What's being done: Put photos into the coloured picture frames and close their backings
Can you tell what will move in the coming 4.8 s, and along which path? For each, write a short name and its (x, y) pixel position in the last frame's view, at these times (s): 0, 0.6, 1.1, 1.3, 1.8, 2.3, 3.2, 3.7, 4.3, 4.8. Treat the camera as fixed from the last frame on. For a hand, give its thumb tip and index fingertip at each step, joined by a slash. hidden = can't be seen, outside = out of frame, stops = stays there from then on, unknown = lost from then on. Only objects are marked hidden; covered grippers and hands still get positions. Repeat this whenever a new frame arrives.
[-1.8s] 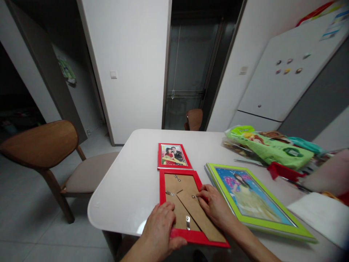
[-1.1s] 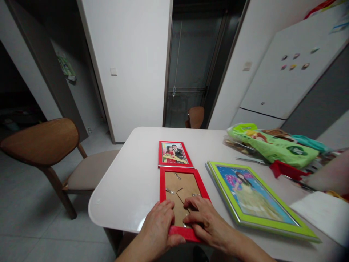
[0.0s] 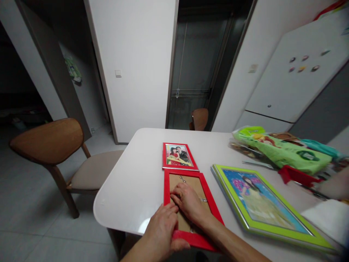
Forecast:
red picture frame with purple wedding photo: (189, 207) (190, 208) (207, 197) (238, 200) (287, 194) (275, 198) (256, 183) stops
red picture frame for the red-dress couple photo: (179, 156) (179, 156) (179, 156) (179, 156) (179, 156) (179, 156) (182, 182) (180, 190) (168, 190) (180, 197)
brown backing board with stand: hidden hidden hidden hidden hidden hidden hidden hidden (170, 192) (181, 198)
photo of couple in red dress and dark suit: (179, 156) (179, 156) (179, 156) (179, 156) (179, 156) (179, 156) (182, 181) (178, 187) hidden hidden
left hand: (189, 254)/(181, 229) (192, 260)/(183, 220) (211, 247)/(199, 232) (245, 253)/(218, 226) (273, 217)/(260, 215) (258, 235)/(242, 197) (200, 225)/(194, 196) (193, 224)/(192, 202) (157, 213)/(146, 190) (160, 224)/(157, 203)
right hand: (172, 193)/(171, 199) (183, 175)/(182, 177) (218, 197)/(207, 193) (220, 201)/(209, 193) (288, 185)/(278, 173) (286, 198)/(280, 191) (209, 195)/(206, 183) (210, 194)/(205, 180) (182, 210)/(177, 196) (196, 200)/(189, 194)

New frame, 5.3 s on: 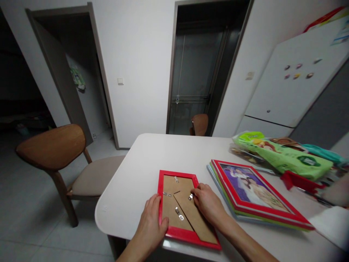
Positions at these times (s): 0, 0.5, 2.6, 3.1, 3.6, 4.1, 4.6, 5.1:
red picture frame for the red-dress couple photo: (184, 205) (182, 204) (184, 199) (193, 207) (191, 206) stops
brown backing board with stand: (184, 205) (182, 203) (138, 204) (137, 202) stops
photo of couple in red dress and dark suit: hidden hidden (185, 198) (183, 193) (161, 197) (162, 197) (179, 190) (190, 201)
left hand: (163, 217)/(162, 196) (160, 207)/(161, 190) (130, 195)/(130, 190) (208, 216)/(204, 188) (142, 205)/(144, 193) (157, 217)/(157, 195) (167, 187)/(167, 179) (177, 223)/(175, 203)
right hand: (195, 195)/(191, 197) (166, 188)/(166, 190) (204, 195)/(204, 185) (201, 189)/(206, 174) (208, 199)/(206, 189) (172, 192)/(170, 186) (192, 186)/(187, 179) (200, 191)/(193, 184)

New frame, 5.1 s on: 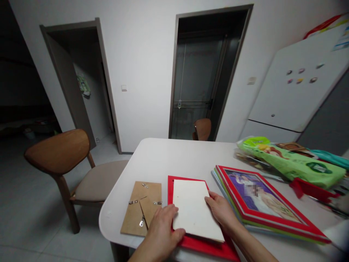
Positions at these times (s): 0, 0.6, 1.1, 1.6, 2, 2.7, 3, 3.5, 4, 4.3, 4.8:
brown backing board with stand: (143, 207) (143, 207) (145, 208) (154, 199) (193, 208) (194, 211) stops
left hand: (182, 231)/(180, 210) (184, 242)/(182, 216) (137, 243)/(136, 210) (150, 235)/(146, 207) (192, 236)/(186, 216) (196, 255)/(188, 226) (194, 255)/(186, 233) (192, 253)/(186, 234) (210, 256)/(205, 229) (198, 259)/(196, 226) (192, 251)/(188, 236)
right hand: (206, 198)/(198, 190) (204, 195)/(199, 193) (160, 224)/(159, 203) (172, 229)/(162, 204) (213, 228)/(200, 208) (206, 201)/(202, 203) (206, 199)/(202, 200) (205, 204)/(201, 201) (206, 218)/(197, 203) (208, 229)/(197, 211) (201, 237)/(189, 233)

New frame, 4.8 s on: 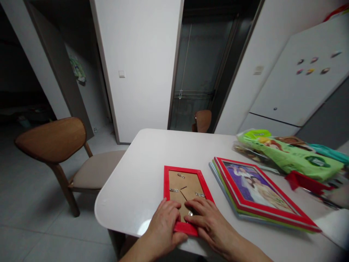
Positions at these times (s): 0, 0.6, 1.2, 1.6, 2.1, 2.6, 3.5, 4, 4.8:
red picture frame with purple wedding photo: (257, 188) (257, 188) (257, 188) (257, 188) (257, 188) (257, 188) (210, 179) (186, 163) (186, 163)
red picture frame for the red-dress couple photo: (189, 199) (189, 199) (189, 199) (188, 203) (190, 181) (282, 175) (200, 159) (182, 153) (182, 153)
brown backing board with stand: (189, 199) (189, 199) (189, 199) (187, 203) (177, 169) hidden hidden hidden hidden
photo of couple in red dress and dark suit: hidden hidden hidden hidden (193, 180) (276, 172) (199, 158) (182, 152) (182, 152)
lime green picture frame: (260, 216) (260, 216) (260, 216) (260, 216) (260, 216) (260, 216) (195, 180) (180, 171) (180, 171)
pale blue picture frame: (223, 190) (223, 190) (223, 190) (223, 190) (223, 190) (223, 190) (202, 185) (186, 176) hidden
left hand: (186, 239)/(183, 225) (184, 240)/(182, 227) (184, 242)/(182, 225) (192, 245)/(184, 218) unknown
right hand: (196, 226)/(183, 222) (174, 191)/(171, 193) (178, 179)/(177, 182) (181, 171)/(182, 174) (201, 190)/(183, 189) unknown

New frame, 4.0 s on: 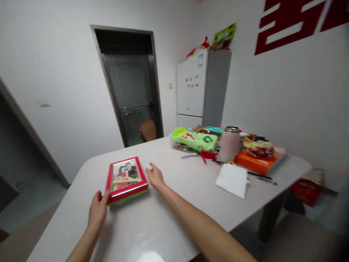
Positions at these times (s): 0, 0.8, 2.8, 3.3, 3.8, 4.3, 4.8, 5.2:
red picture frame for the red-dress couple photo: (126, 177) (126, 177) (137, 254) (134, 237) (134, 242) stops
brown backing board with stand: hidden hidden (131, 258) (130, 238) (130, 244) stops
right hand: (143, 169)/(144, 163) (119, 169)/(117, 194) unknown

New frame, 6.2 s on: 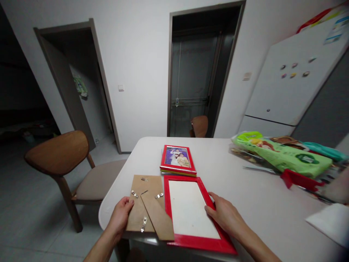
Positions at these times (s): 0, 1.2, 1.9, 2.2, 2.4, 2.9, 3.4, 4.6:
red picture frame for the red-dress couple photo: (193, 210) (203, 217) (201, 215) stops
brown backing board with stand: (147, 204) (142, 204) (142, 204) (142, 204) (142, 204) (142, 204) (142, 204) (201, 209)
photo of couple in red dress and dark suit: (191, 208) (169, 211) (170, 211) (170, 185) (186, 202) (209, 217) (201, 215) hidden
left hand: (137, 200)/(136, 204) (148, 222)/(149, 203) (167, 250)/(177, 215) (163, 206)/(164, 188) (175, 205)/(175, 193) (193, 249)/(192, 218) (201, 260)/(197, 223) (202, 247)/(197, 222)
right hand: (209, 204)/(207, 194) (219, 204)/(218, 202) (179, 200)/(176, 196) (183, 191)/(178, 190) (198, 196)/(191, 193) (214, 196)/(207, 192) (209, 197)/(210, 193) (222, 236)/(208, 214)

